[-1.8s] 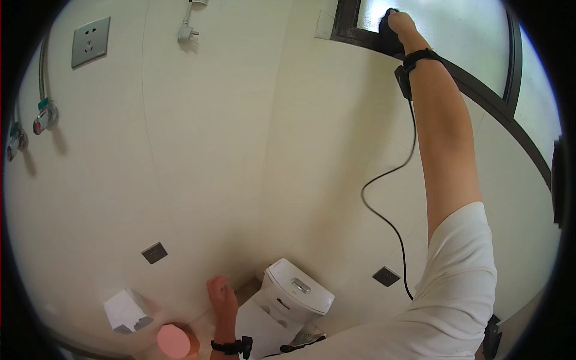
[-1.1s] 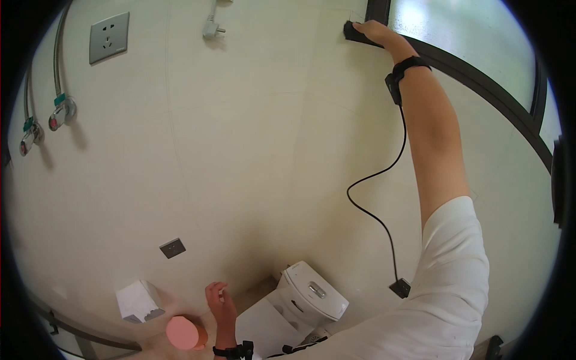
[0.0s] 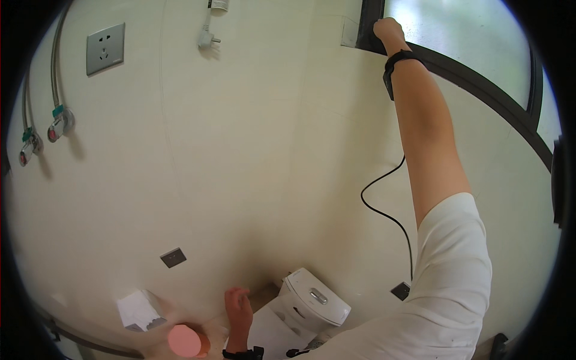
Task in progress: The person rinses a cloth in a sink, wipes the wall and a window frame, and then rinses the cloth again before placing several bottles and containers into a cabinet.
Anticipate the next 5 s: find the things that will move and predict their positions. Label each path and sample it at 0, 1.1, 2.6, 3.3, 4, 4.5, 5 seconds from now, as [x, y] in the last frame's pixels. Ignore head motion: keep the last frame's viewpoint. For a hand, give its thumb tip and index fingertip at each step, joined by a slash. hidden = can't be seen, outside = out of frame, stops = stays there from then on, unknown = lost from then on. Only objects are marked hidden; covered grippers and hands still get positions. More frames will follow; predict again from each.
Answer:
dark gray and purple cloth: [378, 34] [360, 41] [350, 43] [431, 36] [378, 31] [424, 65] [370, 61]
left hand: [245, 298]/[247, 293] [400, 212]/[410, 184] [396, 207]/[406, 171] [392, 205]/[396, 168] [394, 205]/[399, 167] [392, 210]/[401, 180] [389, 234]/[395, 209]
right hand: [374, 20]/[380, 26] [363, 39]/[370, 39] [361, 35]/[364, 35] [416, 11]/[425, 16] [389, 48]/[375, 44] [437, 79]/[426, 76] [374, 74]/[363, 73]

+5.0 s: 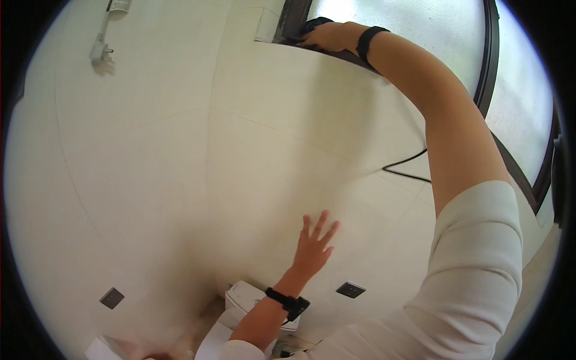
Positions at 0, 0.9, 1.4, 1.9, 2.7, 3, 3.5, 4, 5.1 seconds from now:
dark gray and purple cloth: [313, 28] [322, 3] outside [297, 7] outside [309, 5] outside [309, 17] [377, 33]
left hand: [330, 246]/[337, 223] [358, 223]/[352, 190] [364, 228]/[359, 193] [365, 228]/[360, 196] unknown
right hand: [317, 45]/[301, 42] [327, 17]/[313, 17] outside [318, 9]/[308, 8] outside [328, 4]/[320, 3] outside [328, 21]/[322, 20] [379, 29]/[356, 24]

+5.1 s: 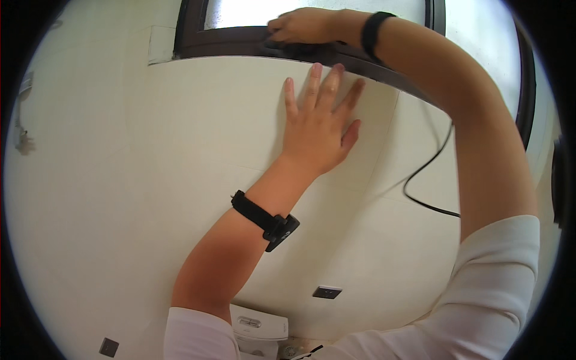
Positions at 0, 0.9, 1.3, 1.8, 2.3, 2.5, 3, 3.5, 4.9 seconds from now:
dark gray and purple cloth: [292, 47] [411, 86] [401, 75] [458, 101] [442, 72] [473, 78] [512, 128] [461, 89] [477, 81]
left hand: [351, 127]/[360, 90] [340, 129]/[347, 94] [348, 126]/[348, 86] [341, 126]/[350, 90] [364, 123]/[377, 90] [345, 119]/[355, 84] [368, 107]/[380, 78] [386, 116]/[405, 90] [434, 83]/[436, 50]
right hand: [294, 43]/[275, 43] [428, 83]/[413, 75] [418, 72]/[399, 63] [466, 100]/[456, 89] [457, 77]/[447, 65] [486, 85]/[478, 73] [518, 125]/[514, 118] [473, 96]/[469, 84] [491, 85]/[486, 76]

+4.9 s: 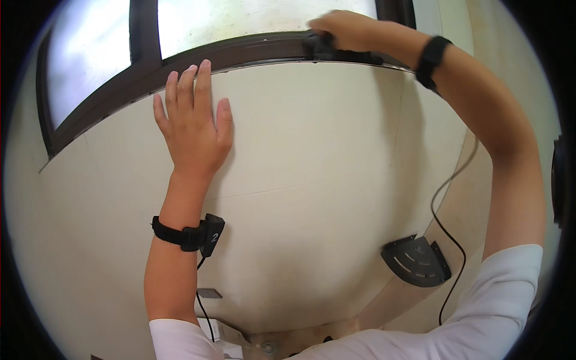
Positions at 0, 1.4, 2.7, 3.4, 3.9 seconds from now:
dark gray and purple cloth: [320, 44] [321, 57] [390, 56] [246, 27] [352, 42]
left hand: [218, 104]/[211, 68] [261, 92]/[254, 71] [283, 94]/[281, 65] [295, 96]/[297, 65] [298, 102]/[306, 67]
right hand: [340, 39]/[330, 33] [337, 56]/[335, 48] [394, 50]/[388, 40] [244, 22]/[237, 10] [355, 38]/[347, 30]

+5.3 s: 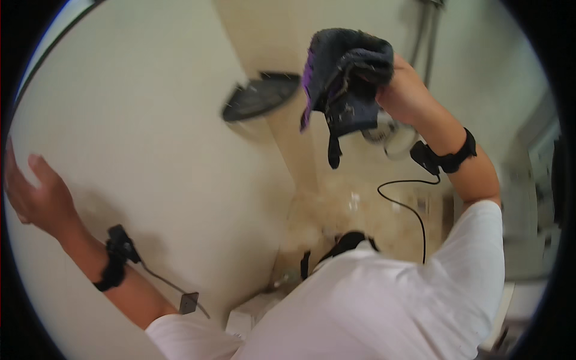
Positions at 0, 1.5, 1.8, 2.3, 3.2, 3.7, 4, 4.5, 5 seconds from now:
dark gray and purple cloth: [345, 81] [459, 194] [487, 199] [478, 156] [431, 125] [436, 122] [442, 113] [446, 119] [446, 114]
right hand: [354, 57]/[342, 39] [463, 198]/[463, 197] [492, 203]/[491, 200] [480, 161]/[478, 162] [462, 112]/[463, 112] [459, 105]/[458, 105] [458, 118]/[457, 118] [450, 119]/[449, 121] [453, 115]/[452, 116]

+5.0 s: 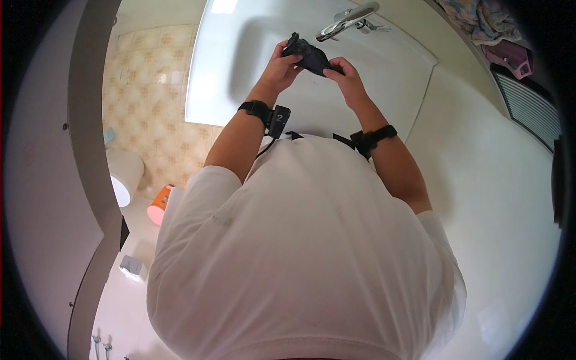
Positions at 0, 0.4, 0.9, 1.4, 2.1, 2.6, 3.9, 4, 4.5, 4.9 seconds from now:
dark gray and purple cloth: [310, 57] [313, 63] [306, 56] [315, 57] [295, 59] [289, 59] [299, 56] [300, 56] [297, 51] [301, 59]
left hand: [300, 56]/[293, 40] [304, 53]/[294, 44] [288, 54]/[287, 49] [295, 65]/[282, 47] [298, 58]/[291, 49] [287, 53]/[300, 51] [291, 38]/[303, 44] [287, 36]/[302, 42] [289, 46]/[308, 46] [290, 48]/[312, 51]
right hand: [324, 66]/[327, 65] [314, 59]/[320, 60] [323, 51]/[321, 46] [333, 47]/[328, 38] [301, 54]/[309, 52] [318, 51]/[319, 51] [307, 53]/[312, 46] [304, 54]/[311, 49] [293, 55]/[299, 42] [301, 58]/[304, 50]

